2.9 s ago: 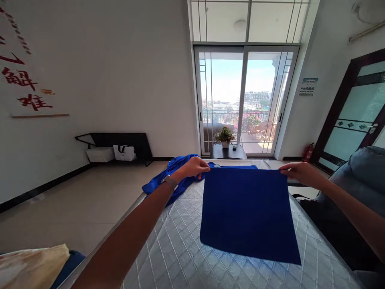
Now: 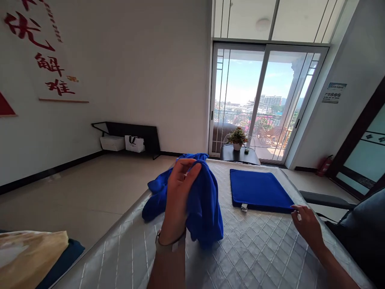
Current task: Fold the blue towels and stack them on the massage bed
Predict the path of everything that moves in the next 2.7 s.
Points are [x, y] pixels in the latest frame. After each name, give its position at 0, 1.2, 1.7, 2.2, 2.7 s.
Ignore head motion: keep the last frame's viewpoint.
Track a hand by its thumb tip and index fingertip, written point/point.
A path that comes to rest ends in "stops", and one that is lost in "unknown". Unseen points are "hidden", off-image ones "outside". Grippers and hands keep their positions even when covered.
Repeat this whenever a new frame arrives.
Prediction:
blue towel with white tag: [203, 202] [281, 255] outside outside outside
left hand: [198, 163]/[194, 163] [210, 264]/[211, 258] [174, 261]/[182, 252] outside outside

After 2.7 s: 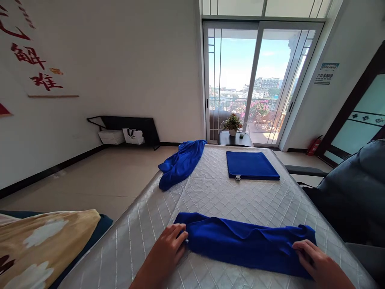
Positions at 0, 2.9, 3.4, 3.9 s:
blue towel with white tag: [244, 243] [234, 224] [232, 227] [232, 227]
left hand: [180, 242]/[189, 237] [143, 255]/[146, 253] [126, 282]/[137, 268] [184, 198]/[185, 190]

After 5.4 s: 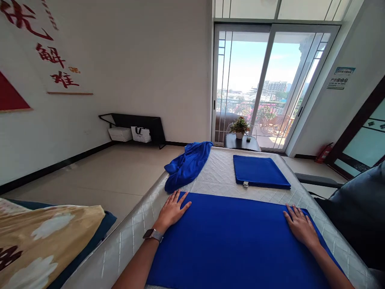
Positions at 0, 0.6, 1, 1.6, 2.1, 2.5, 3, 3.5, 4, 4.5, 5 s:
right hand: [286, 217]/[287, 206] [279, 210]/[279, 203] [216, 217]/[217, 204] [301, 220]/[304, 211] [218, 213]/[221, 200] [270, 217]/[270, 205] [277, 213]/[278, 203] [235, 214]/[238, 202] [302, 221]/[305, 210] [217, 215]/[220, 203] [293, 219]/[294, 209]

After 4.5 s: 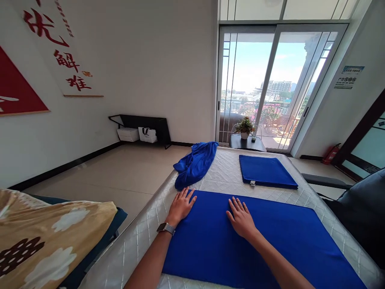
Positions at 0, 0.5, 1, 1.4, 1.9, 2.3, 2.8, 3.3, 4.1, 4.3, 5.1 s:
left hand: [195, 198]/[194, 189] [195, 196]/[194, 189] [189, 228]/[191, 211] [190, 228]/[190, 211] [189, 228]/[189, 210] [189, 228]/[189, 210] [188, 228]/[189, 210] [189, 228]/[189, 210] [198, 198]/[196, 189] stops
right hand: [226, 211]/[228, 200] [300, 217]/[301, 207] [300, 217]/[303, 208] [240, 226]/[243, 209] [271, 253]/[273, 230] [337, 278]/[331, 258] [228, 222]/[230, 207] [297, 217]/[299, 207] [302, 216]/[304, 207] [296, 211]/[296, 203] [283, 213]/[283, 203]

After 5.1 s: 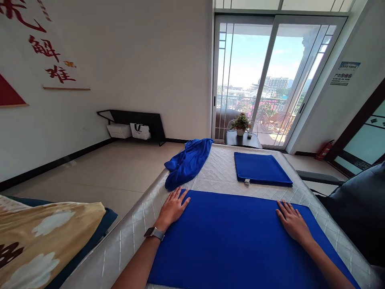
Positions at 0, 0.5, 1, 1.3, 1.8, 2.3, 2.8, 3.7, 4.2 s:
right hand: [277, 213]/[277, 201] [294, 213]/[297, 204] [240, 207]/[239, 196] [235, 211]/[235, 199] [296, 214]/[298, 204] [252, 205]/[251, 194] [243, 211]/[243, 199] [297, 214]/[297, 204] [218, 208]/[222, 195]

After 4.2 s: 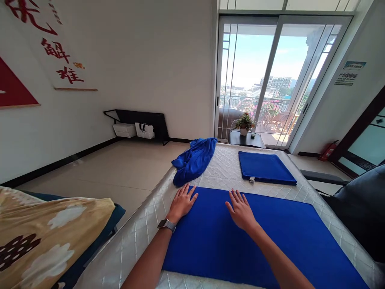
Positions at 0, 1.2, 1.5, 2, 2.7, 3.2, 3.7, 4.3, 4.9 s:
left hand: [196, 194]/[195, 186] [197, 194]/[195, 185] [196, 194]/[195, 185] [196, 194]/[195, 185] [196, 194]/[195, 185] [196, 194]/[195, 185] [195, 193]/[195, 184] [195, 193]/[195, 184] [312, 249]/[298, 239]
right hand: [226, 202]/[229, 191] [273, 207]/[275, 196] [221, 223]/[225, 205] [304, 236]/[305, 220] [313, 235]/[316, 220] [231, 250]/[234, 221] [322, 254]/[321, 232] [315, 206]/[309, 202] [311, 203]/[306, 201]

